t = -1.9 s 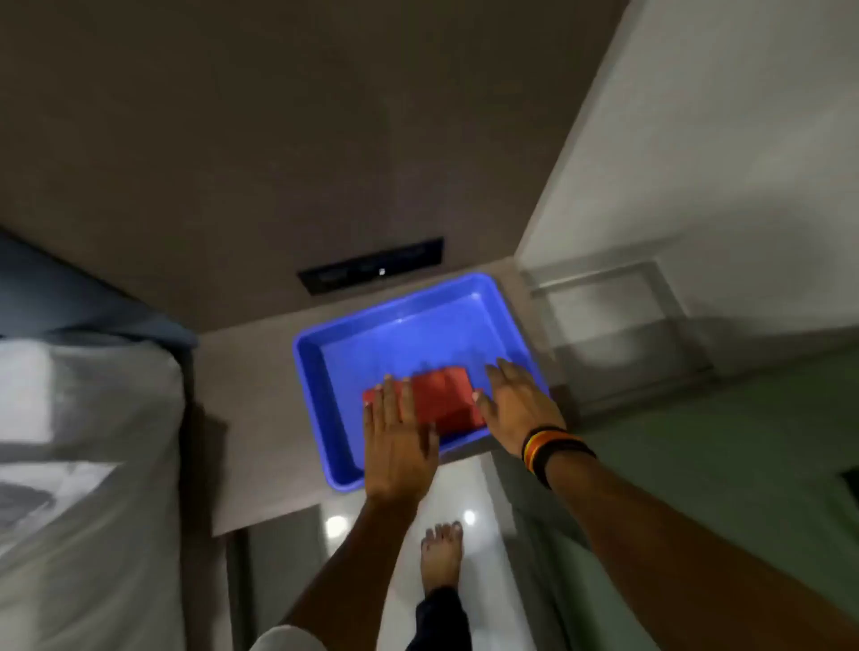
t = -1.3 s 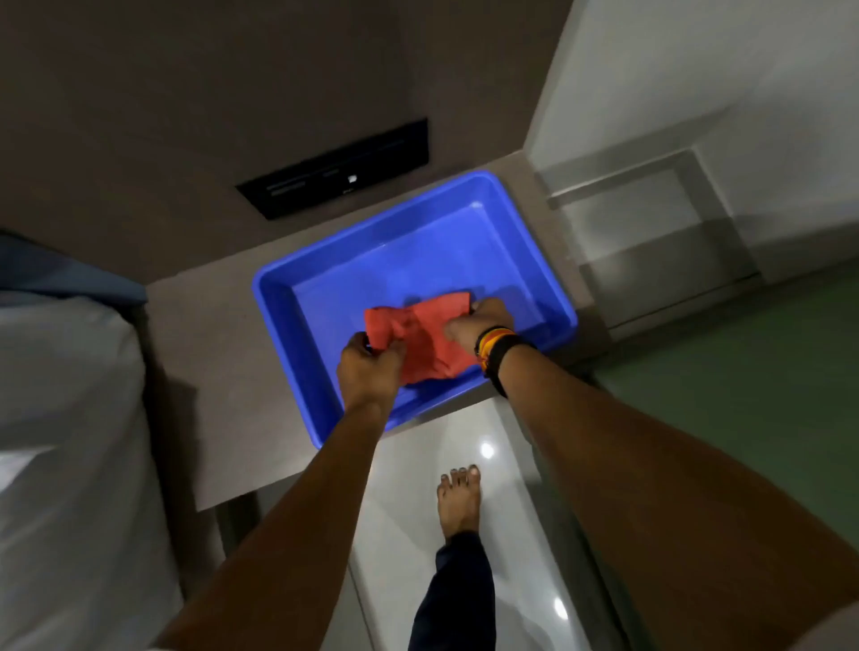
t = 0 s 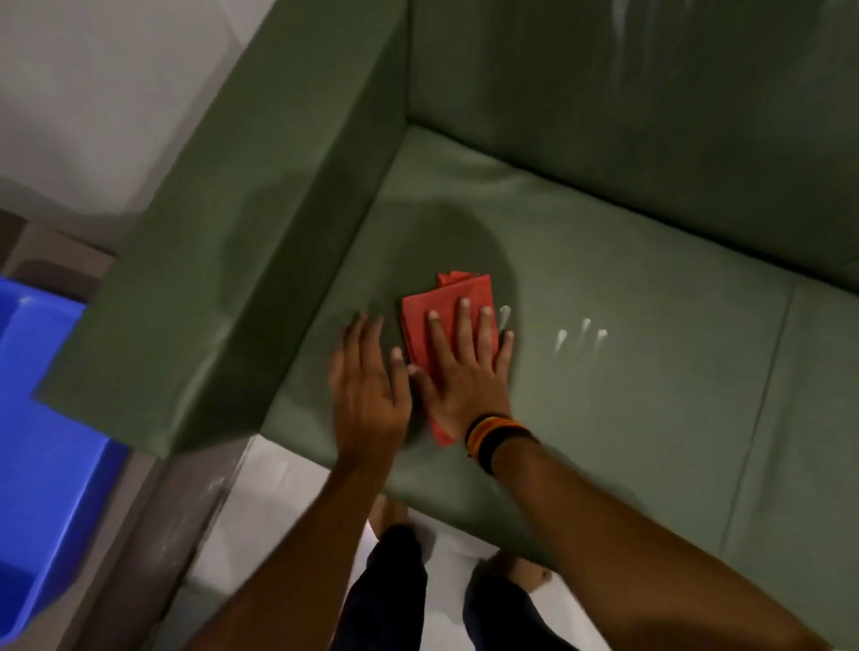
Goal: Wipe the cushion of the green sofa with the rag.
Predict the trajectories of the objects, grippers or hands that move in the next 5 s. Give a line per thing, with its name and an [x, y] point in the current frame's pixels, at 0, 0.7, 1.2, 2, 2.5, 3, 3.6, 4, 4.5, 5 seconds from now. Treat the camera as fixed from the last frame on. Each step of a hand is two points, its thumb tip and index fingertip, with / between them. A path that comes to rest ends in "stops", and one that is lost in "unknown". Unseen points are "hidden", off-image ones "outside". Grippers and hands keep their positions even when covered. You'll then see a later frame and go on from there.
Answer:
red rag: [450, 342] [533, 372] [648, 427] [517, 426] outside outside outside outside outside outside
left hand: [392, 351]/[375, 322] [444, 299]/[441, 256] [445, 299]/[443, 256] [510, 337]/[519, 300] [801, 476]/[813, 435] outside outside outside outside outside
right hand: [416, 363]/[440, 309] [500, 388]/[528, 351] [612, 426]/[650, 404] [489, 457]/[513, 409] outside outside outside outside outside outside

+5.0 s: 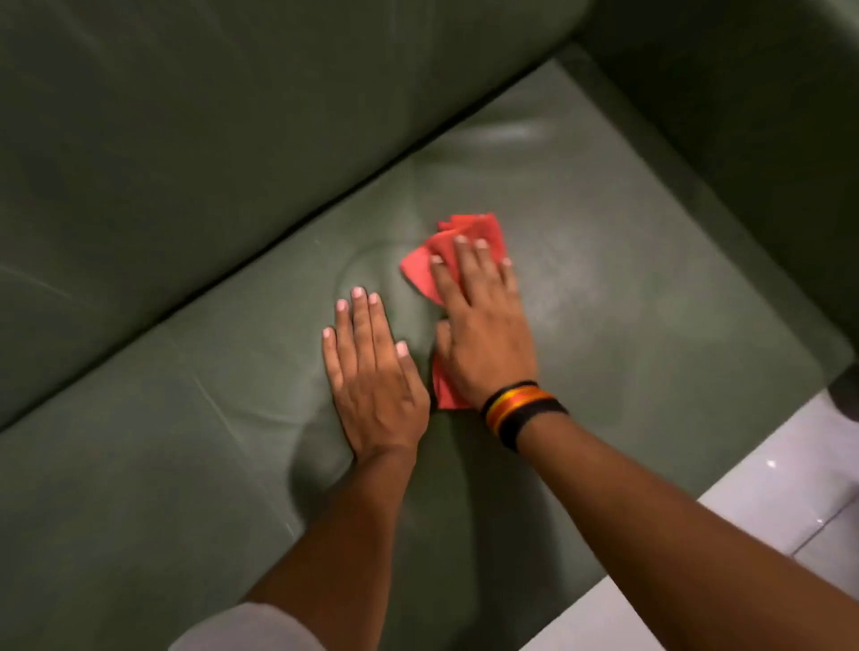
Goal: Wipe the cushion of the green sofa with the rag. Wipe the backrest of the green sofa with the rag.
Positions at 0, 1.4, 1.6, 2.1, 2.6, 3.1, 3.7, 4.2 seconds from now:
red rag: [459, 289] outside outside outside outside [253, 85] outside outside
left hand: [396, 346]/[366, 299] outside outside outside outside outside unknown
right hand: [449, 327]/[445, 259] outside outside outside outside [249, 57]/[335, 48] outside outside

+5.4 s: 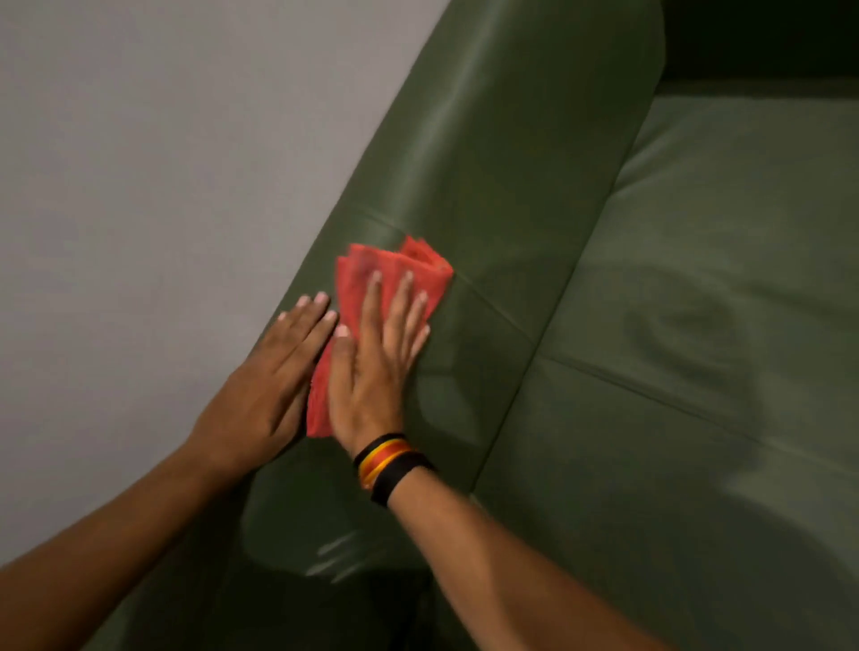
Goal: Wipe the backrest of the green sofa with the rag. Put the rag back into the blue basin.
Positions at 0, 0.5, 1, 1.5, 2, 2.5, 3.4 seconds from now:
red rag: [376, 322] [375, 406] [397, 463] [444, 520] [428, 457] outside outside
left hand: [311, 366]/[329, 308] [299, 362]/[321, 312] [223, 543]/[268, 465] [220, 543]/[240, 487] [218, 545]/[235, 491] [225, 539]/[242, 491] outside
right hand: [348, 330]/[380, 273] [364, 408]/[403, 365] [386, 471]/[431, 436] [446, 512]/[481, 483] [412, 470]/[447, 430] [382, 607]/[363, 622] outside

